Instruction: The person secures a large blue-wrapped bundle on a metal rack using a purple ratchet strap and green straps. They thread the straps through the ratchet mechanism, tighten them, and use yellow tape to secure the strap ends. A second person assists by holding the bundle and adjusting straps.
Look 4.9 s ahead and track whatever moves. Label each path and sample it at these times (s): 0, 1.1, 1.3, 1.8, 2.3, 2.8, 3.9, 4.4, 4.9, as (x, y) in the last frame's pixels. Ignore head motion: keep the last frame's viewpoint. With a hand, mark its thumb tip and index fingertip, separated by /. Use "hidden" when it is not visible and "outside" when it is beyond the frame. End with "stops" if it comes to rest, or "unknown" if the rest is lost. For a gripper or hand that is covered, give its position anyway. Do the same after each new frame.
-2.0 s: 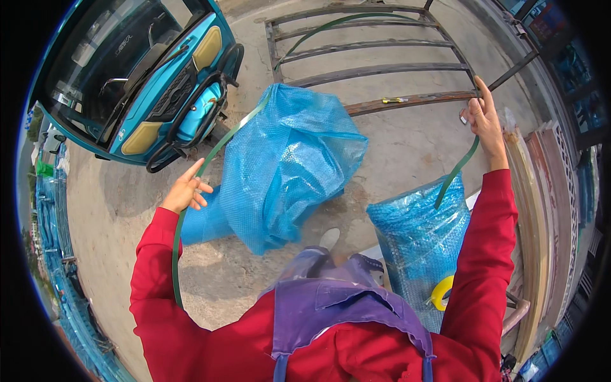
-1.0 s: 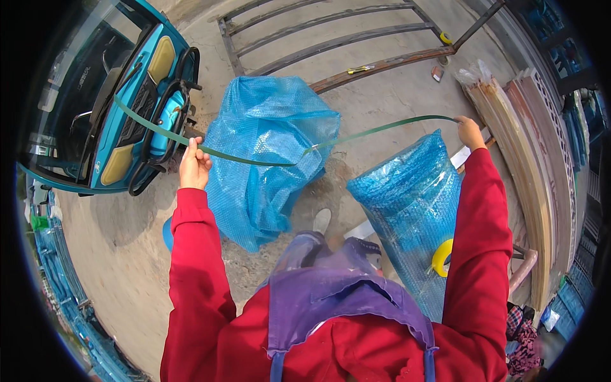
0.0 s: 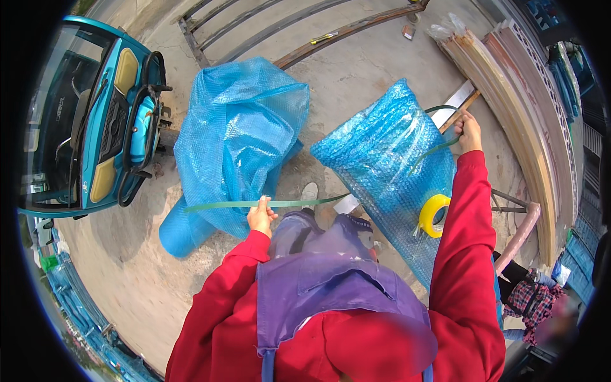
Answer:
green plastic packing strap: (340, 197) (456, 240) (448, 261) (479, 185) (495, 177) (483, 189) (306, 27) (320, 39) (288, 77)
left hand: (262, 198)/(268, 199) (386, 255)/(382, 253) (402, 261)/(398, 256) (441, 177)/(434, 182) (412, 191)/(407, 205) (337, 217)/(335, 217) (216, 103)/(218, 103) (174, 90)/(180, 91) (180, 41)/(188, 54)
right hand: (463, 117)/(461, 110) (485, 202)/(483, 190) (478, 224)/(479, 209) (477, 224)/(470, 217) (505, 220)/(500, 209) (501, 203)/(497, 192) (480, 25)/(475, 29) (536, 74)/(526, 66) (389, 55)/(369, 72)

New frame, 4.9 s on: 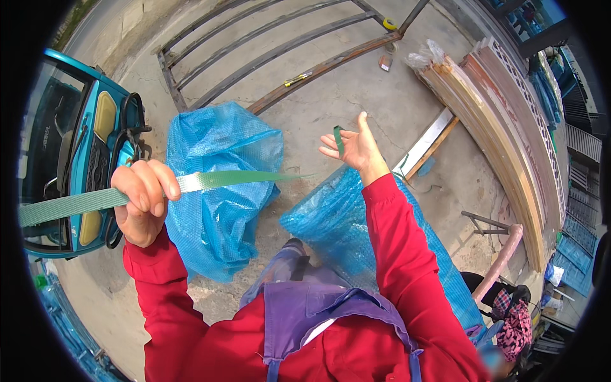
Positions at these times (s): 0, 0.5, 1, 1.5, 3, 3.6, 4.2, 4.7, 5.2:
green plastic packing strap: (248, 177) (306, 127) (292, 124) (284, 180) (436, 191) (433, 184) (433, 197) (368, 143) (349, 153)
left hand: (132, 211)/(144, 207) (123, 191)/(126, 187) (119, 202)/(119, 196) (135, 228)/(135, 224) (257, 259)/(260, 258) (246, 238)/(248, 234) (249, 247)/(251, 243) (252, 191)/(253, 186) (250, 207)/(252, 202)
right hand: (359, 117)/(338, 133) (375, 100)/(374, 102) (403, 100)/(396, 96) (443, 108)/(438, 110) (463, 180)/(461, 176) (481, 186)/(481, 182) (502, 189)/(502, 186) (473, 137)/(472, 134) (466, 131)/(464, 126)

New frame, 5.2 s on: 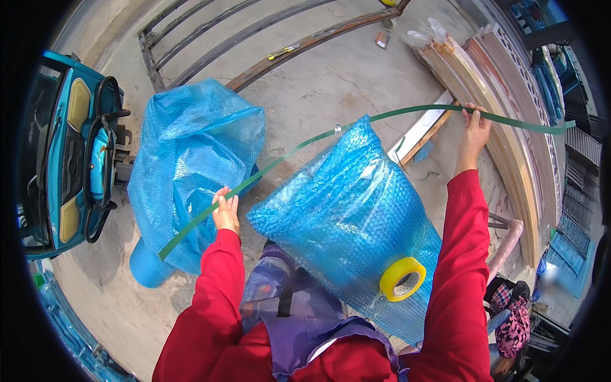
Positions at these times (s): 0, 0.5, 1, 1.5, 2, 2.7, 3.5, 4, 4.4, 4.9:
green plastic packing strap: (334, 132) (459, 207) (462, 252) (491, 256) (410, 250) (383, 234) (351, 259) (351, 275) (433, 195) (436, 196)
left hand: (220, 196)/(224, 190) (304, 313)/(301, 311) (378, 267)/(374, 273) (395, 244)/(395, 250) (403, 219)/(400, 229) (416, 221)/(411, 230) (402, 226)/(403, 235) (413, 232)/(420, 222) (434, 225)/(433, 223) (465, 175)/(455, 184)
right hand: (477, 111)/(476, 106) (495, 201)/(495, 195) (490, 256)/(490, 249) (486, 293)/(482, 287) (409, 304)/(411, 297) (395, 285)/(404, 278) (344, 288)/(339, 285) (333, 315)/(335, 310) (339, 316)/(336, 311) (315, 297)/(316, 294)

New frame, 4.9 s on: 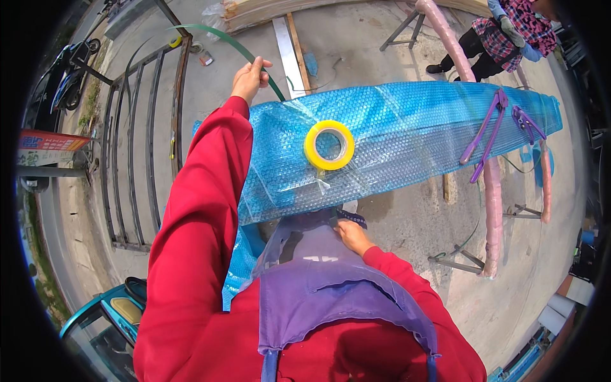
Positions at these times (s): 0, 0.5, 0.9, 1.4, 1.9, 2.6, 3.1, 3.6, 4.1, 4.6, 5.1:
green plastic packing strap: (274, 86) (269, 64) (277, 72) (292, 137) (296, 136) (295, 137) (295, 137) (295, 136) (282, 142) (277, 142) (277, 138)
yellow tape roll: (328, 145) (328, 145) (328, 145) (328, 145) (328, 145) (328, 145) (328, 145) (328, 145) (328, 145) (328, 152) (409, 122)
left hand: (259, 57)/(270, 66) (280, 71)/(284, 79) (226, 18)/(245, 28) (264, 193)/(286, 193) (297, 211)/(311, 205) (302, 194)/(294, 180) (309, 186)/(313, 187) (313, 188)/(317, 194) (303, 187)/(306, 193) (297, 187)/(300, 193) (297, 184)/(299, 191)
right hand: (336, 229)/(336, 226) (327, 218)/(326, 213) (325, 232)/(320, 225) (306, 181)/(307, 182) (304, 174)/(304, 176) (304, 174)/(311, 178) (303, 173)/(305, 178) (330, 173)/(330, 175) (332, 202)/(333, 202) (336, 150)/(348, 134) (417, 123)/(424, 116)

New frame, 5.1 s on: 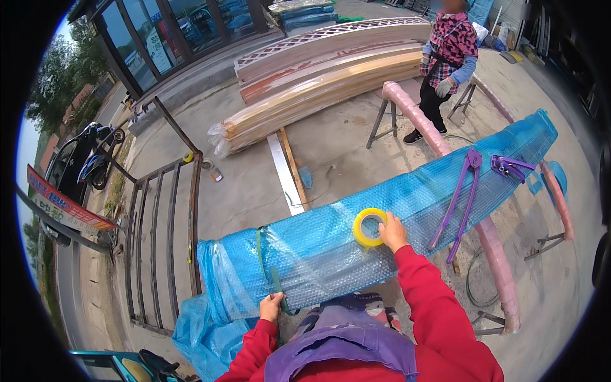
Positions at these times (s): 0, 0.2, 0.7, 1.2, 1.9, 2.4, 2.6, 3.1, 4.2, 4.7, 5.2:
green plastic packing strap: (262, 258) (262, 258) (267, 279) (240, 290) (248, 292) (263, 261) (272, 258) (274, 255) (278, 268) (277, 264) (281, 260)
purple ratchet strap tensioner: (509, 167) (509, 167) (509, 167) (508, 170) (507, 184) (458, 222) (368, 294) (345, 338) (312, 293) stops
left hand: (281, 294)/(284, 298) (282, 293)/(284, 298) (274, 294)/(275, 300) (250, 305)/(252, 310) (258, 311)/(259, 315) (283, 294)/(284, 300) (292, 289)/(291, 294) (294, 287)/(291, 288) (285, 290)/(285, 291) (283, 285)/(284, 285) (283, 281)/(283, 279)
right hand: (380, 225)/(387, 216) (389, 207)/(389, 196) (531, 275)/(505, 240) (521, 171)/(518, 160) (509, 187)/(506, 188) (474, 229)/(457, 232) (385, 299)/(370, 305) (354, 340)/(343, 347) (312, 321)/(316, 317) (311, 320)/(315, 314) (308, 321)/(312, 314)

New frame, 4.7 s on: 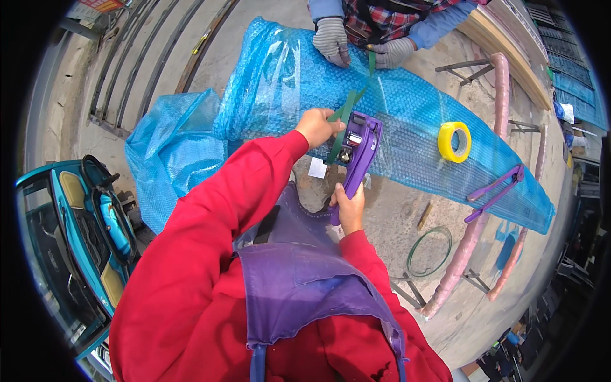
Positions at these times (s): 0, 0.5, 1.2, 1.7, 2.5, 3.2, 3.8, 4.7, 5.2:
green plastic packing strap: (353, 98) (358, 97) (358, 101) (358, 97) (362, 97) (363, 67) (367, 63) (365, 51) (344, 60)
left hand: (343, 126)/(340, 126) (344, 121)/(339, 118) (347, 118)/(341, 115) (348, 118)/(341, 115) (340, 115)/(337, 112) (358, 88)/(350, 85) (367, 83)/(358, 82) (367, 71)/(355, 69) (331, 80)/(338, 86)
right hand: (337, 185)/(344, 180) (335, 184)/(343, 178) (334, 180)/(341, 173) (335, 182)/(341, 174) (331, 176)/(337, 171) (332, 180)/(340, 172) (331, 185)/(340, 177) (332, 176)/(335, 167) (352, 204)/(362, 181)

